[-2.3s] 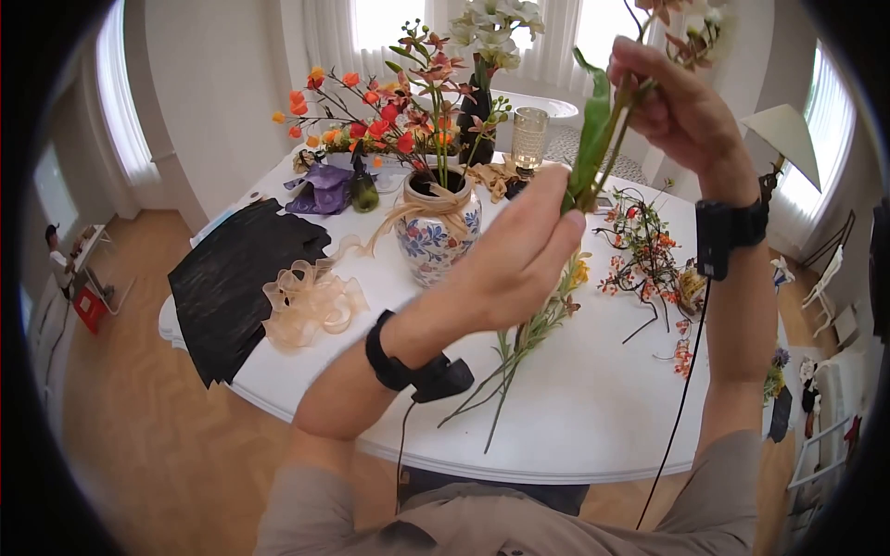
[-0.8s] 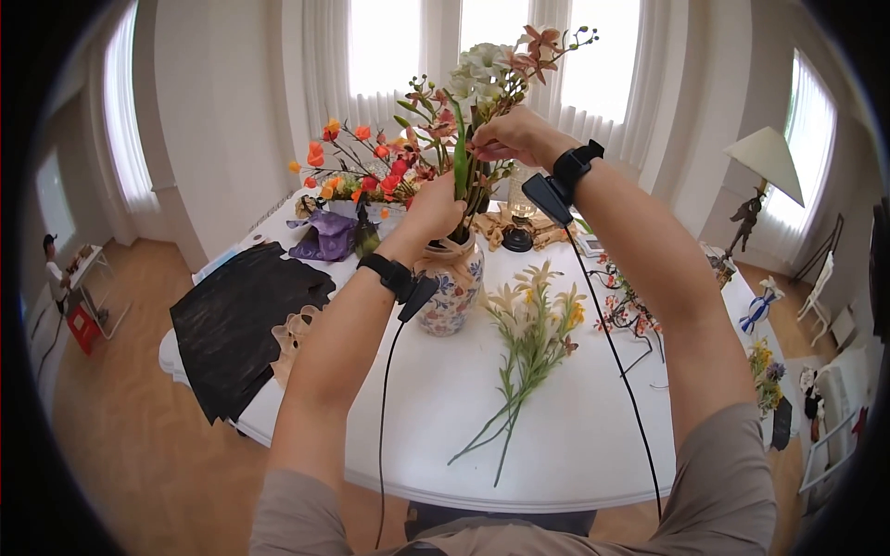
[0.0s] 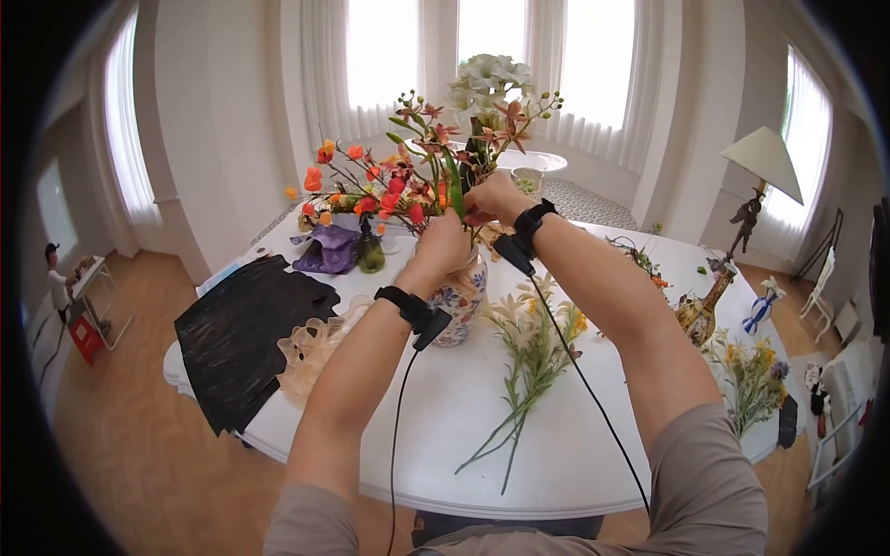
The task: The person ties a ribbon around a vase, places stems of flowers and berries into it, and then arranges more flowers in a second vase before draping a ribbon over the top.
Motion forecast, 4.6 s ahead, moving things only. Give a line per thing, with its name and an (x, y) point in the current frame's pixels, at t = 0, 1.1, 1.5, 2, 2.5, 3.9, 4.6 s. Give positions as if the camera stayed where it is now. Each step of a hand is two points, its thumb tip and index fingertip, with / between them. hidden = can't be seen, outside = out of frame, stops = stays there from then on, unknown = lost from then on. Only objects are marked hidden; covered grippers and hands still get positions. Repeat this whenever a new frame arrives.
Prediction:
bunch of white lilies and yellow flowers: (533, 354) (533, 354) (539, 355) (556, 327) (614, 322) (470, 105) (418, 159)
left hand: (465, 235)/(452, 223) (523, 324)/(502, 306) (516, 436)/(503, 421) (541, 401)/(548, 398) (558, 413)/(553, 411) (449, 233)/(444, 221) (407, 233)/(403, 228)
right hand: (464, 202)/(468, 202) (522, 185)/(519, 184) (601, 315)/(588, 320) (575, 365)/(545, 368) (585, 360)/(579, 343) (435, 158)/(446, 161) (408, 226)/(417, 211)

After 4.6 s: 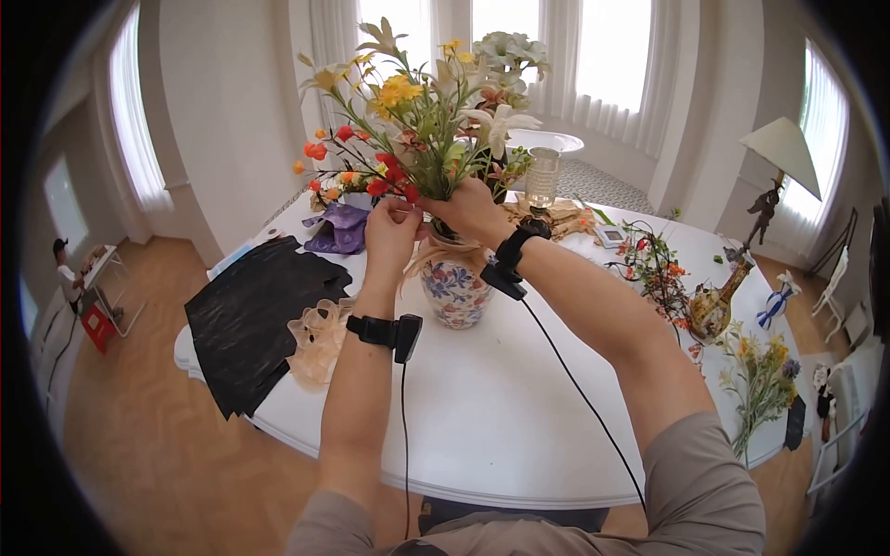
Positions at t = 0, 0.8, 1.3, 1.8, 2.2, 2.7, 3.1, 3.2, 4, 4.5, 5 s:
bunch of white lilies and yellow flowers: (428, 136) (412, 138) (421, 149) (414, 144) (417, 146) (430, 161) (422, 156) (418, 155) (434, 164) stops
dark branches with orange berries: (654, 271) (654, 271) (654, 271) (654, 271) (654, 271) (654, 271) (654, 271) (654, 271) (654, 271) (675, 281) (659, 295)
left hand: (418, 212)/(414, 208) (403, 216)/(406, 193) (431, 221)/(410, 197) (424, 238)/(418, 221) (420, 230)/(402, 196) (432, 243)/(403, 212) (429, 243)/(424, 220) (419, 227)/(416, 219) (426, 255)/(415, 229) (489, 364)/(489, 359) (570, 373)/(566, 361)
right hand: (419, 206)/(428, 190) (420, 228)/(436, 217) (441, 229)/(454, 214) (433, 217)/(445, 209) (442, 217)/(443, 214) (455, 241)/(462, 227) (454, 235)/(462, 214) (451, 239)/(459, 215) (604, 306)/(605, 308) (645, 330)/(664, 324) (581, 342)/(589, 348)

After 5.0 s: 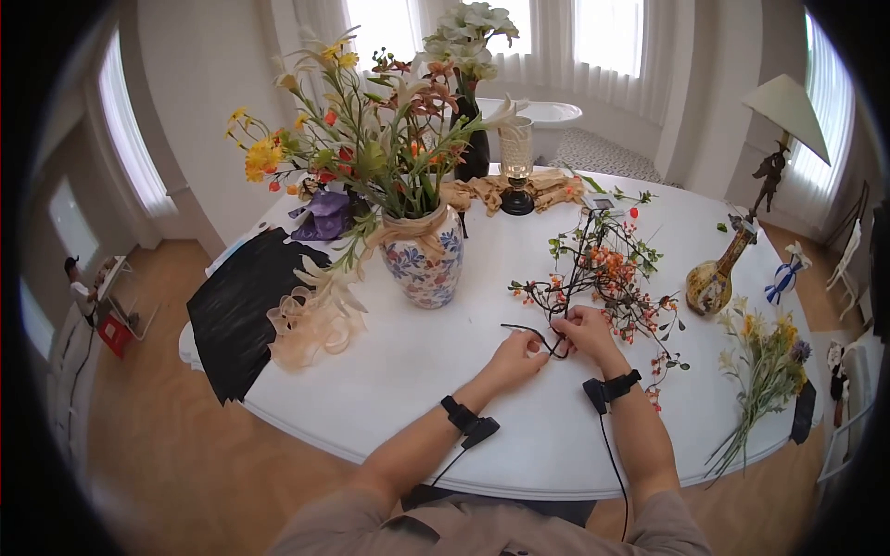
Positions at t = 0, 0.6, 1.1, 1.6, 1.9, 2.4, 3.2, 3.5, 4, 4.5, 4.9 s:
dark branches with orange berries: (601, 275) (604, 269) (588, 284) (592, 280) (592, 278) (597, 278) (596, 265) (592, 246) (578, 262) (576, 266) (568, 258)
left hand: (544, 355)/(541, 341) (495, 318)/(503, 319) (516, 330)/(524, 329) (524, 340)/(533, 342) (524, 343)/(532, 345) (534, 337)/(530, 347) (546, 302)/(541, 292) (533, 284)/(536, 277) (532, 290)/(536, 285) (550, 290)/(540, 268) (555, 293)/(548, 271)
right hand: (555, 320)/(565, 327) (583, 303)/(584, 310) (528, 352)/(533, 358) (563, 270)/(574, 273) (557, 274)/(560, 277) (556, 287)/(570, 286) (567, 274)/(566, 260) (591, 264)/(594, 251) (549, 301)/(552, 292) (539, 312)/(541, 311) (558, 286)/(560, 294)

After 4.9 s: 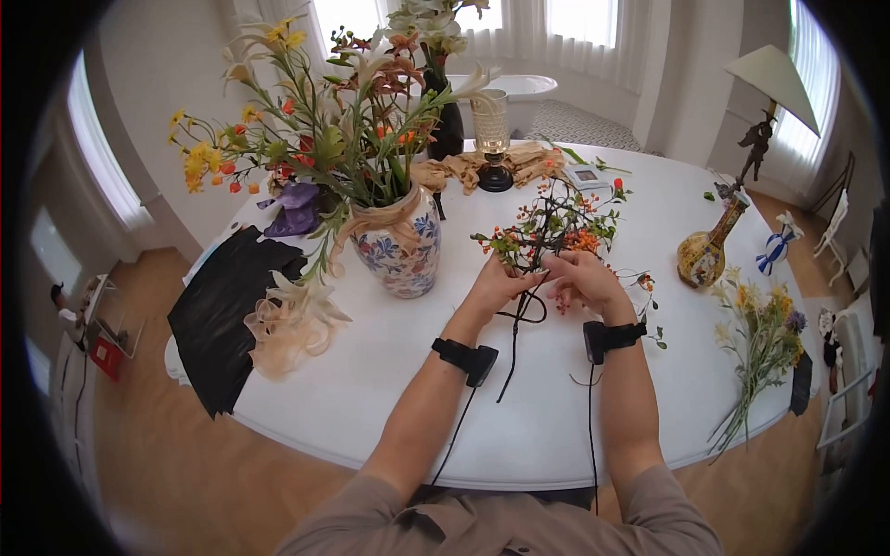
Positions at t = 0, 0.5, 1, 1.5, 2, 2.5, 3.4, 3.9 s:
dark branches with orange berries: (553, 236) (570, 252) (593, 250) (590, 221) (625, 141) (573, 13) (559, 6) (534, 46)
left hand: (543, 275)/(534, 251) (553, 302)/(556, 280) (531, 353)/(526, 315) (547, 348)/(520, 280) (517, 309)/(493, 290) (423, 143)/(416, 134) (424, 136)/(417, 132) (410, 175)/(389, 171)
right hand: (545, 268)/(548, 275) (571, 234)/(541, 240) (535, 244)/(542, 243) (540, 202)/(539, 202) (599, 159)/(578, 158) (503, 0)/(481, 9) outside (427, 40)/(424, 51)

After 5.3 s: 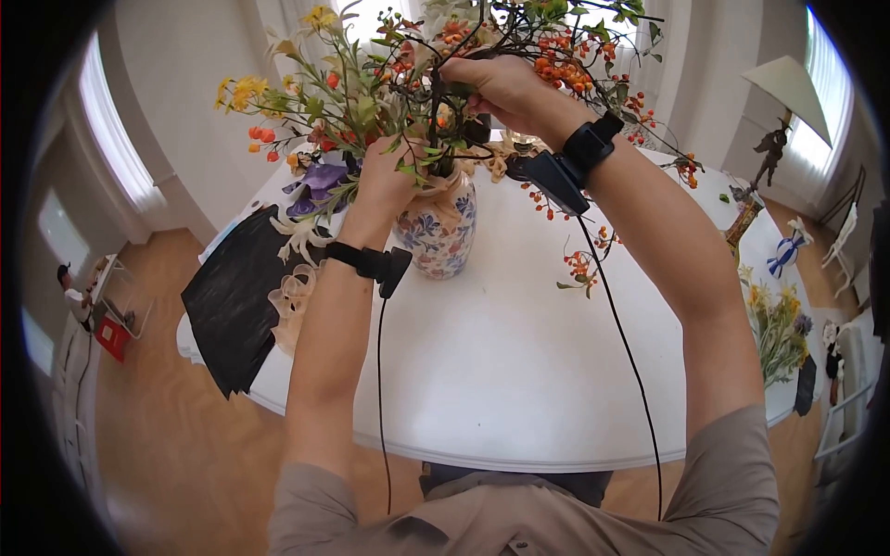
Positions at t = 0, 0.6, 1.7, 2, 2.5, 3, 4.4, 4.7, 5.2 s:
dark branches with orange berries: (528, 56) (538, 52) (529, 42) (528, 50) (523, 79) (530, 93) (526, 96) (513, 98) (521, 115)
left hand: (419, 158)/(428, 143) (419, 157)/(429, 139) (420, 163)/(420, 151) (432, 176)/(428, 172) (430, 178)/(423, 162) (421, 178)/(415, 156) (396, 143)/(395, 139) (404, 143)/(397, 126) (418, 182)/(410, 165)
right hand: (439, 72)/(441, 82) (445, 58)/(443, 65) (436, 51)/(443, 60) (430, 65)/(443, 72) (423, 108)/(432, 108) (435, 128)/(433, 132) (435, 132)/(439, 135) (425, 144)/(424, 142) (424, 144)/(422, 147)

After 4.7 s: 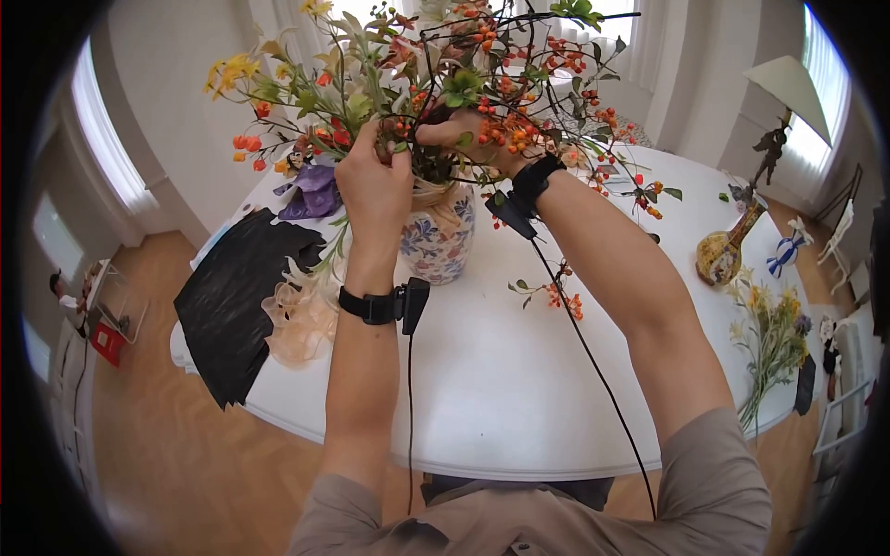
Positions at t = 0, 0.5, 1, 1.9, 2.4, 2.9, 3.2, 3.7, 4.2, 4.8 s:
dark branches with orange berries: (515, 97) (523, 115) (535, 130) (542, 175) stops
sheer peach ribbon bundle: (298, 320) (298, 320) (298, 320) (298, 320) (298, 320) (298, 320) (298, 320) (298, 320) (330, 324) (363, 350)
left hand: (400, 146)/(391, 127) (414, 187)/(406, 168) (424, 190)/(411, 166) (418, 220)/(387, 165) (438, 283)/(378, 256) (483, 334)/(453, 296) (439, 384)/(438, 362) (352, 361)/(333, 323) (339, 354)/(309, 317) (358, 383)/(355, 353)
right hand: (422, 146)/(420, 143) (420, 146)/(418, 149) (423, 147)/(422, 147) (498, 383)/(495, 373) (686, 273)/(675, 289) (646, 299)/(641, 311) (654, 294)/(648, 308) (674, 300)/(667, 310) (735, 344)/(729, 353) (752, 381)/(747, 389)

